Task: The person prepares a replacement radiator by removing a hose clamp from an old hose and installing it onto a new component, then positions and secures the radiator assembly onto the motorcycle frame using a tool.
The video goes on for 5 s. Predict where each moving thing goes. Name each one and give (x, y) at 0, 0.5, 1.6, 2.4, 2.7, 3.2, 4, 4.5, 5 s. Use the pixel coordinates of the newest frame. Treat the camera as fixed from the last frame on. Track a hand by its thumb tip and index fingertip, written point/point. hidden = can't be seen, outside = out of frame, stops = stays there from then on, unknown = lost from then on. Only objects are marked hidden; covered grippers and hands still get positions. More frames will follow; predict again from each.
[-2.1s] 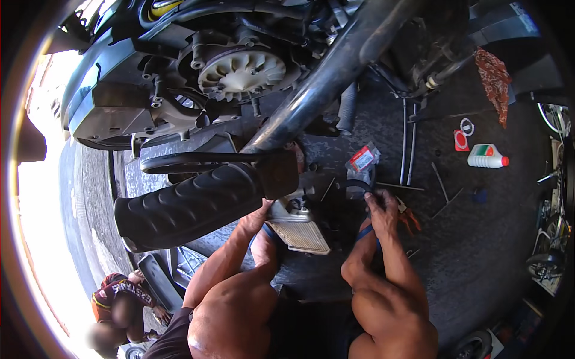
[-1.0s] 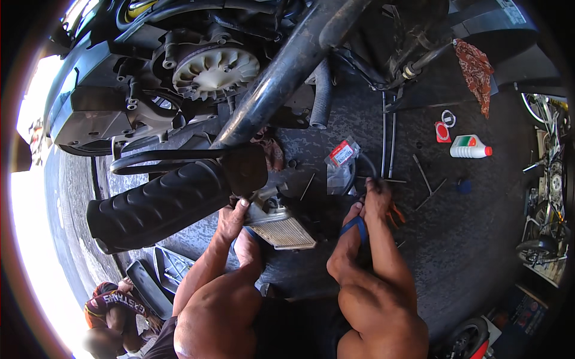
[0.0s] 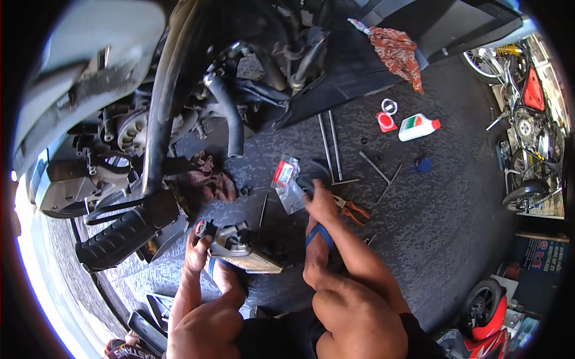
silver finned radiator: (243, 251) (243, 251) (234, 232) (187, 228) (185, 227) (189, 228) (241, 230) stops
short bent rubber hose: (305, 186) (292, 193) (304, 208) (253, 183) (253, 178) (257, 182) (319, 199) (322, 176) (297, 194)
left hand: (209, 239)/(213, 233) (212, 237)/(215, 230) (167, 215)/(182, 206) (98, 250)/(109, 235) (91, 243)/(98, 225) (104, 243)/(107, 226) (198, 219)/(202, 222) (208, 219)/(201, 214) (208, 218)/(199, 204)
right hand: (304, 193)/(314, 181) (291, 199)/(298, 190) (301, 199)/(297, 200) (247, 169)/(241, 164) (248, 163)/(242, 161) (250, 174)/(243, 170) (318, 186)/(311, 184) (318, 180)/(324, 174) (328, 205)/(334, 194)

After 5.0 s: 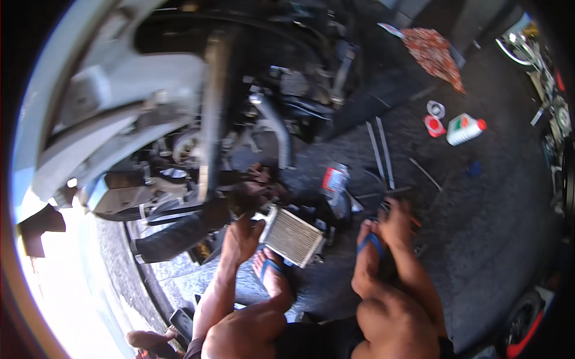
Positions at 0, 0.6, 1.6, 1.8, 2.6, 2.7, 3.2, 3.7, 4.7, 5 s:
orange-handled pliers: (407, 214) (370, 199) (245, 133) (262, 130) (300, 155) (302, 155) (315, 170) (319, 179) (324, 173) (332, 171)
thick gray coolant hose: (279, 130) (270, 110) hidden hidden (274, 113) (276, 112) (276, 116) (275, 117) (277, 115) hidden
left hand: (264, 223)/(256, 211) (278, 112)/(298, 125) (259, 101)/(292, 126) (260, 102)/(295, 128) (267, 117)/(295, 125) (268, 116)/(294, 125) (282, 129)/(296, 145) (285, 136)/(288, 165) (289, 128)/(296, 152) (301, 131)/(305, 140)
right hand: (382, 213)/(389, 202) (372, 223)/(372, 206) (311, 159)/(311, 123) (316, 159)/(314, 135) (321, 191)/(321, 163) (320, 192)/(321, 164) (328, 204)/(329, 191) (323, 218)/(329, 218) (325, 208)/(328, 210) (338, 209)/(333, 206)

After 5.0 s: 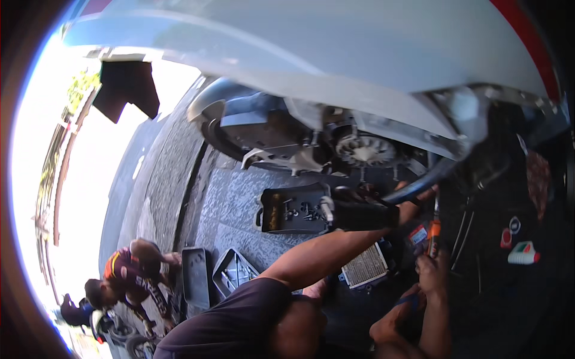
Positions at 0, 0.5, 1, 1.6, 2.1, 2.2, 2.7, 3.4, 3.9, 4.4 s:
orange-handled pliers: (435, 228) (438, 241) (453, 300) (449, 292) stops
thick gray coolant hose: hidden hidden hidden (422, 166) (419, 149) (415, 151) (417, 164) (410, 164) (412, 190) (414, 195)
left hand: (433, 185)/(424, 192) (432, 181)/(425, 193) (436, 149)/(423, 171) (407, 171)/(403, 169) (351, 173)/(372, 178) (341, 178)/(361, 186) (331, 183)/(345, 193) (330, 185)/(348, 194) (320, 186)/(331, 188) (346, 196)/(320, 180)
right hand: (419, 259)/(417, 254) (426, 266)/(426, 249) (438, 263)/(448, 258) (422, 174)/(436, 164) (412, 150)/(423, 159) (409, 153)/(418, 164) (423, 155)/(414, 160) (412, 155)/(406, 166) (425, 155)/(409, 175) (425, 162)/(420, 178)

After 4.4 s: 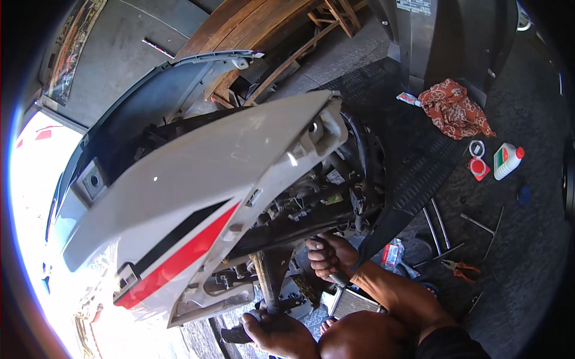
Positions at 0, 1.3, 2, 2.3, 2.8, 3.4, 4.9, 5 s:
long T-handle socket wrench: (442, 224) (442, 224) (436, 204) (457, 212) (467, 269) (507, 147) (387, 115) (394, 105)
thick gray coolant hose: (328, 265) (296, 228) (313, 221) (313, 219) (316, 217) (320, 216) hidden hidden
left hand: (273, 305)/(246, 309) (304, 222)/(308, 229) (314, 217)/(318, 228) (318, 215)/(322, 225) (316, 215)/(319, 224) (319, 210)/(318, 222) (317, 212)/(317, 223) (313, 215)/(314, 225)
right hand: (320, 230)/(323, 248) (416, 284)/(414, 284) (441, 219)/(444, 222) (460, 240)/(461, 245) (522, 216)/(509, 217) unknown

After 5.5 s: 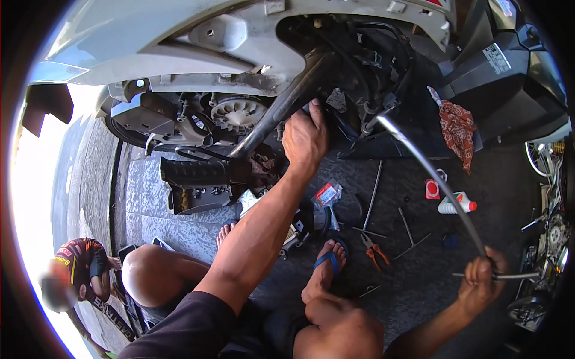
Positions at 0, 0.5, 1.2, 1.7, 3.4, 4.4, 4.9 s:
long T-handle socket wrench: (442, 184) (391, 158) (397, 140) (395, 131) (392, 123) (385, 116) (387, 115)
left hand: (314, 100)/(301, 116) (310, 102)/(298, 111) (312, 98)/(299, 113) (313, 98)/(302, 116) (313, 109)/(319, 125) stops
right hand: (484, 263)/(488, 244) (417, 192)/(421, 181) (421, 161)/(422, 151) (422, 150)/(421, 142) (423, 134)/(431, 145) stops

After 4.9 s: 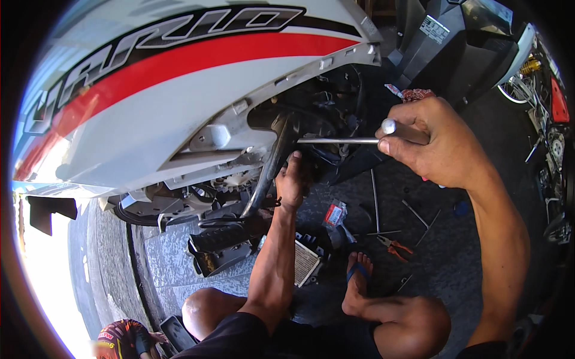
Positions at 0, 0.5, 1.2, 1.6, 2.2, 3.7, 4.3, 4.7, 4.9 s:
long T-handle socket wrench: (352, 141) (347, 145) (348, 144) (344, 141) (345, 139) (334, 141) (340, 141) stops
left hand: (297, 151)/(304, 163) (290, 150)/(287, 151) (294, 144)/(290, 156) (293, 143)/(289, 155) (296, 142)/(291, 150) (297, 145)/(295, 145) (298, 143)/(291, 155) (298, 142)/(287, 147) (300, 141)/(285, 145)
right hand: (388, 145)/(394, 148) (385, 151)/(386, 149) (390, 151)/(389, 150) (381, 142)/(385, 143) (380, 139)/(385, 140) (376, 141)/(378, 139) (378, 142)/(380, 139) (376, 136)/(384, 137) (376, 128)/(385, 130)

